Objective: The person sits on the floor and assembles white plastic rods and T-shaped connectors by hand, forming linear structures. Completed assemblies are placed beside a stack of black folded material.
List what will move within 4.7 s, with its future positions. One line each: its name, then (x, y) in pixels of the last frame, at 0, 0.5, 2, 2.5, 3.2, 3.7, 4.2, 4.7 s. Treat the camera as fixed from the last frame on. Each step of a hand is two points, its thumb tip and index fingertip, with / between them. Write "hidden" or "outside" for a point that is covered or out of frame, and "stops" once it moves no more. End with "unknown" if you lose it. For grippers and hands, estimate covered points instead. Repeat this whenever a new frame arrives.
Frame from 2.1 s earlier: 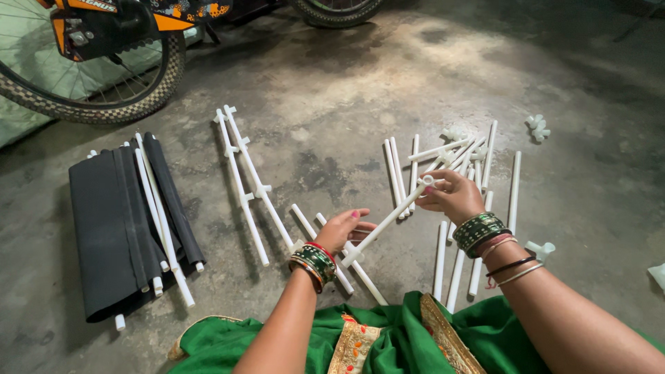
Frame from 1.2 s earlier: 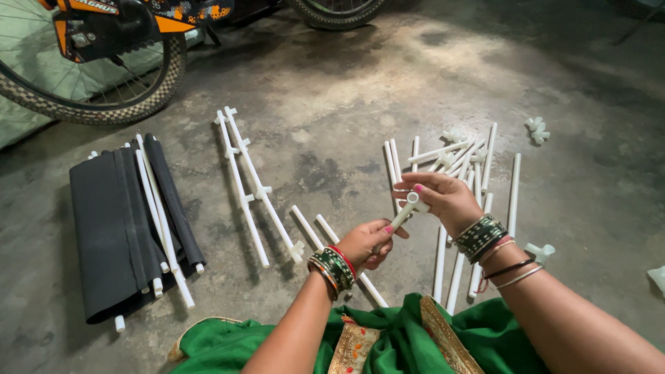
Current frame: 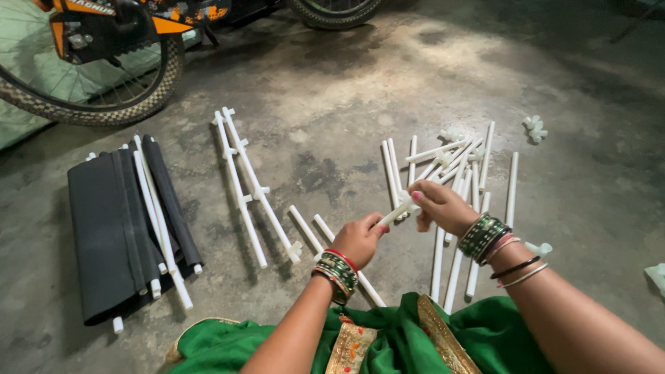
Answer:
white plastic rod with end connector: (367, 232) (365, 233) (368, 230) (373, 217) (384, 204) (384, 208) (366, 224) (361, 235)
white plastic connector: (408, 203) (409, 206) (412, 209) (424, 190) (431, 183) (432, 186) (410, 199) (400, 206)
left hand: (384, 226)/(382, 228) (384, 227)/(380, 226) (387, 228)/(382, 224) (357, 209)/(355, 198) (341, 207)/(346, 200) (340, 210)/(346, 210) (374, 226)/(372, 210) (372, 233)/(374, 224)
right hand: (412, 195)/(406, 197) (414, 199)/(410, 200) (405, 202)/(409, 209) (416, 191)/(412, 179) (432, 177)/(426, 172) (430, 183)/(423, 177) (409, 195)/(404, 190) (430, 249)/(444, 234)

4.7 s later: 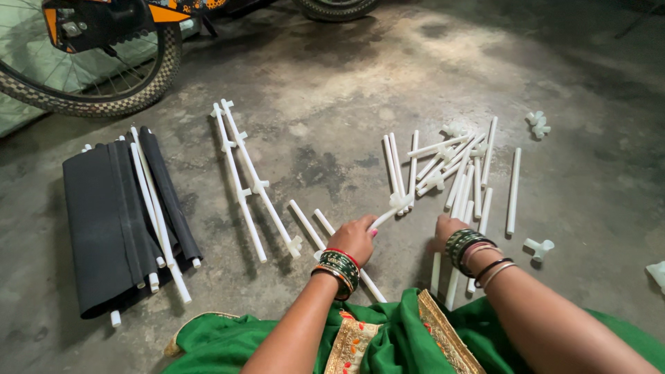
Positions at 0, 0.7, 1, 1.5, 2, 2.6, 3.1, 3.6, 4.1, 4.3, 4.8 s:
white plastic rod with end connector: (362, 232) (362, 233) (363, 233) (360, 232) (359, 234) (361, 228) (338, 244) (323, 236) (322, 232) (324, 231) (317, 229)
white plastic connector: (401, 204) (403, 208) (404, 207) (402, 207) (405, 211) (408, 203) (380, 210) (374, 221) (376, 221) (379, 224) (370, 215)
white plastic rod: (436, 260) (466, 174) (460, 178) (459, 183) (459, 188) (460, 176) (430, 174) (432, 208) (430, 221) (429, 225) (435, 206)
left hand: (372, 231)/(375, 221) (380, 231)/(376, 222) (381, 231)/(377, 221) (380, 229)/(376, 221) (377, 230)/(376, 224) (383, 223)/(383, 222) (386, 217)/(374, 220) (371, 226)/(366, 225) (377, 227)/(364, 228) (379, 230)/(363, 231) (374, 220)/(361, 221)
right hand: (430, 246)/(444, 231) (473, 168)/(474, 169) (465, 170)/(465, 173) (466, 174)/(455, 177) (462, 177)/(450, 179) (465, 162)/(456, 173) (439, 173)/(442, 169) (406, 220)/(407, 215) (410, 223)/(423, 232) (410, 227)/(426, 241) (403, 213)/(404, 210)

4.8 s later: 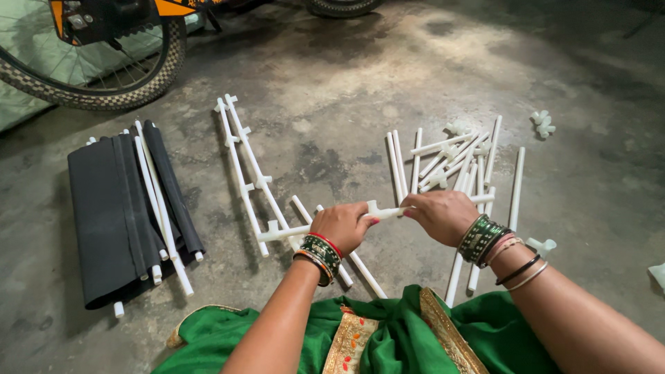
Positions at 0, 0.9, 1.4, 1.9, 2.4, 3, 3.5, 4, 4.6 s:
white plastic rod with end connector: (322, 225) (329, 199) (328, 203) (331, 196) (324, 175) (324, 166) (300, 207) (301, 214) (297, 217)
white plastic connector: (375, 212) (377, 199) (376, 200) (380, 203) (375, 190) (368, 182) (348, 209) (346, 210) hidden
white plastic rod: (441, 205) (443, 205) (441, 203) (430, 212) (421, 207) (417, 202) (402, 223) (407, 227) (401, 219)
left hand: (379, 217)/(365, 218) (351, 191)/(343, 181) (286, 185)/(272, 187) (290, 178)/(282, 170) (362, 195)/(362, 181) (349, 183)/(342, 177) (373, 223)/(386, 218) (372, 227)/(384, 219) (366, 222)/(378, 214)
right hand: (408, 211)/(409, 209) (407, 203)/(412, 206) (406, 203)/(409, 204) (407, 210)/(409, 220) (400, 203)/(403, 211) (404, 202)/(415, 212) (392, 225)/(402, 224) (460, 199)/(458, 197) (447, 205)/(441, 175)

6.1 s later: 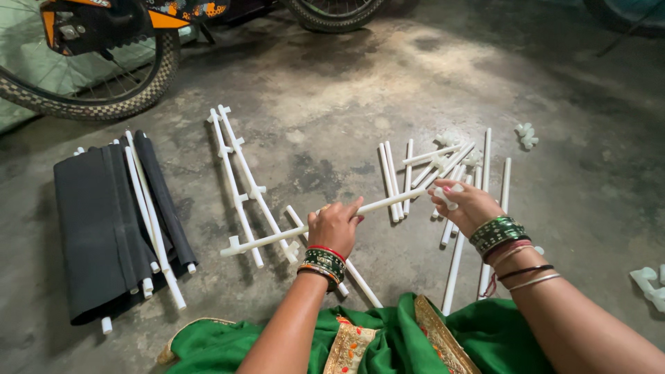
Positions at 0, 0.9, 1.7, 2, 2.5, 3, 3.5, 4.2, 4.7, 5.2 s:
white plastic rod with end connector: (281, 237) (270, 234) (277, 252) (274, 254) (278, 263) (283, 257) (288, 257) (285, 262) (280, 259) (279, 261)
white plastic rod: (382, 204) (383, 211) (391, 212) (386, 210) (389, 212) (393, 198) (402, 217) (392, 212) (387, 211) (387, 218)
white plastic connector: (448, 195) (437, 195) (442, 189) (436, 192) (433, 188) (466, 194) (449, 197) (436, 194) (434, 193) (430, 199)
left hand: (360, 218)/(361, 201) (363, 216)/(355, 219) (372, 218)/(363, 226) (369, 217)/(361, 223) (369, 220)/(362, 232) (375, 211)/(362, 218) (386, 226)/(374, 230) (377, 219)/(368, 226) (375, 218)/(365, 223) (380, 225)/(366, 229)
right hand: (445, 188)/(435, 184) (428, 192)/(426, 194) (438, 179)/(429, 191) (449, 175)/(430, 184) (435, 188)/(431, 180) (472, 189)/(463, 186) (455, 194)/(446, 188) (442, 194)/(432, 182) (436, 194)/(425, 187) (435, 198)/(425, 199)

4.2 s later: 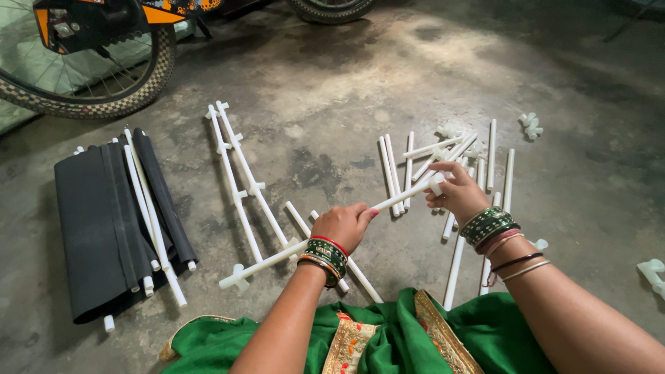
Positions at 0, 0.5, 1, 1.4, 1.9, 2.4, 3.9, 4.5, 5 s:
white plastic rod with end connector: (283, 255) (277, 252) (276, 254) (281, 252) (281, 250) (273, 247) (325, 227) (349, 223) (348, 226)
white plastic connector: hidden hidden hidden hidden hidden hidden (372, 212) (395, 203) (396, 203)
white plastic rod: (390, 203) (385, 202) (385, 209) (390, 206) (388, 205) (384, 211) (424, 194) (445, 184) (443, 180)
white plastic connector: (435, 183) (433, 182) (429, 188) (436, 187) (433, 185) (429, 193) (474, 173) (494, 162) (491, 153)
left hand: (375, 210)/(366, 217) (373, 209)/(363, 214) (378, 216)/(364, 220) (381, 217)/(364, 219) (379, 217)/(362, 220) (379, 221)/(358, 221) (364, 221)/(354, 214) (379, 218)/(367, 217) (377, 218)/(370, 219)
right hand: (442, 183)/(431, 171) (435, 183)/(424, 177) (434, 187)/(424, 189) (434, 172)/(430, 186) (431, 173)/(422, 179) (431, 178)/(424, 190) (486, 171)/(466, 168) (408, 192)/(401, 202) (410, 194)/(400, 200)

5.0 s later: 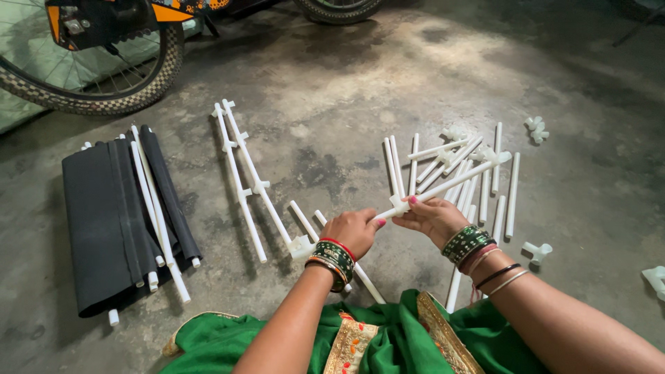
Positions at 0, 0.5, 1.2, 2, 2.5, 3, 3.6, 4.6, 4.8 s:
white plastic rod with end connector: (351, 229) (360, 229) (374, 236) (293, 255) (261, 260) (266, 257) (261, 252) (265, 268) (264, 267)
white plastic connector: (400, 207) (404, 207) (419, 208) (337, 239) (312, 236) (312, 237) (308, 238) (310, 244) (310, 243)
white plastic rod: (447, 185) (451, 179) (468, 179) (393, 221) (366, 209) (368, 215) (366, 219) stops
white plastic connector: (496, 159) (498, 152) (518, 145) (444, 208) (408, 193) (412, 198) (413, 206) (409, 196) (410, 198)
white plastic rod: (461, 199) (461, 199) (461, 199) (461, 199) (461, 206) (465, 197) (461, 178) stops
left hand: (381, 221)/(374, 223) (388, 220)/(381, 221) (400, 225)/(396, 230) (382, 233)/(402, 213) (356, 220)/(374, 199) (361, 224)/(377, 207) (376, 223)/(377, 210) stops
right hand: (414, 198)/(403, 204) (419, 191)/(406, 195) (433, 183)/(425, 194) (415, 206)/(404, 208) (439, 229)/(442, 217) (451, 206)/(452, 210) (442, 189)/(442, 187) stops

